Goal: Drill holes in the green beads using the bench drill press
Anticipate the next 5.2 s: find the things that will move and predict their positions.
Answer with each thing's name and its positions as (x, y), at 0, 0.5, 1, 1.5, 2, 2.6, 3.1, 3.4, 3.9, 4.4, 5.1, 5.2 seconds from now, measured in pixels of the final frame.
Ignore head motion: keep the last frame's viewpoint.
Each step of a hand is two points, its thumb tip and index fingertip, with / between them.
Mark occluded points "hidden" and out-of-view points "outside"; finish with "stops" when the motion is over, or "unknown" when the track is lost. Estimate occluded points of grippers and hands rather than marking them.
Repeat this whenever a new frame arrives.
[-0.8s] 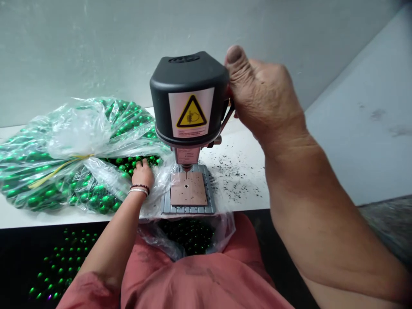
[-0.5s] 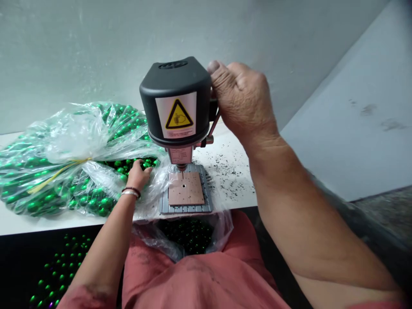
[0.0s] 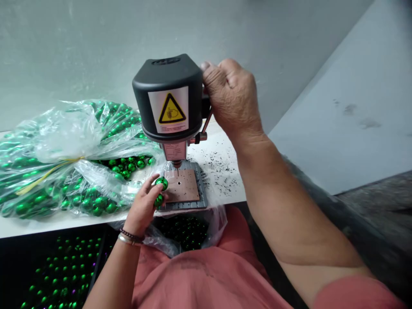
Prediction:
drill press feed lever with red grip: (210, 115) (211, 118) (212, 117) (211, 118) (217, 123) (214, 150) (211, 152) (210, 157) (212, 124) stops
shiny green bead: (162, 183) (173, 182) (176, 181) (177, 180) (179, 181) (179, 181) (179, 181) (179, 181) (187, 233) hidden hidden hidden
shiny green bead: (158, 201) hidden hidden hidden hidden hidden hidden hidden hidden (169, 183) (179, 180) (180, 180)
left hand: (163, 184)/(159, 176) (175, 186)/(170, 175) (177, 186)/(176, 175) (180, 184)/(177, 174) (182, 185)/(180, 175) (182, 186)/(180, 176) (181, 186)/(178, 176) (181, 185)/(179, 175) (180, 203)/(177, 194) (173, 189)/(170, 177) (181, 185)/(178, 173) (182, 184)/(179, 173)
right hand: (203, 62)/(217, 89) (205, 59)/(222, 86) (206, 57)/(223, 85) (205, 61)/(224, 86) (213, 88)/(222, 111) (214, 152)/(218, 163) (210, 159)/(213, 166) (209, 165)/(211, 172) (206, 79)/(225, 113) (211, 75)/(231, 111) (206, 80)/(231, 107) (206, 82)/(229, 108)

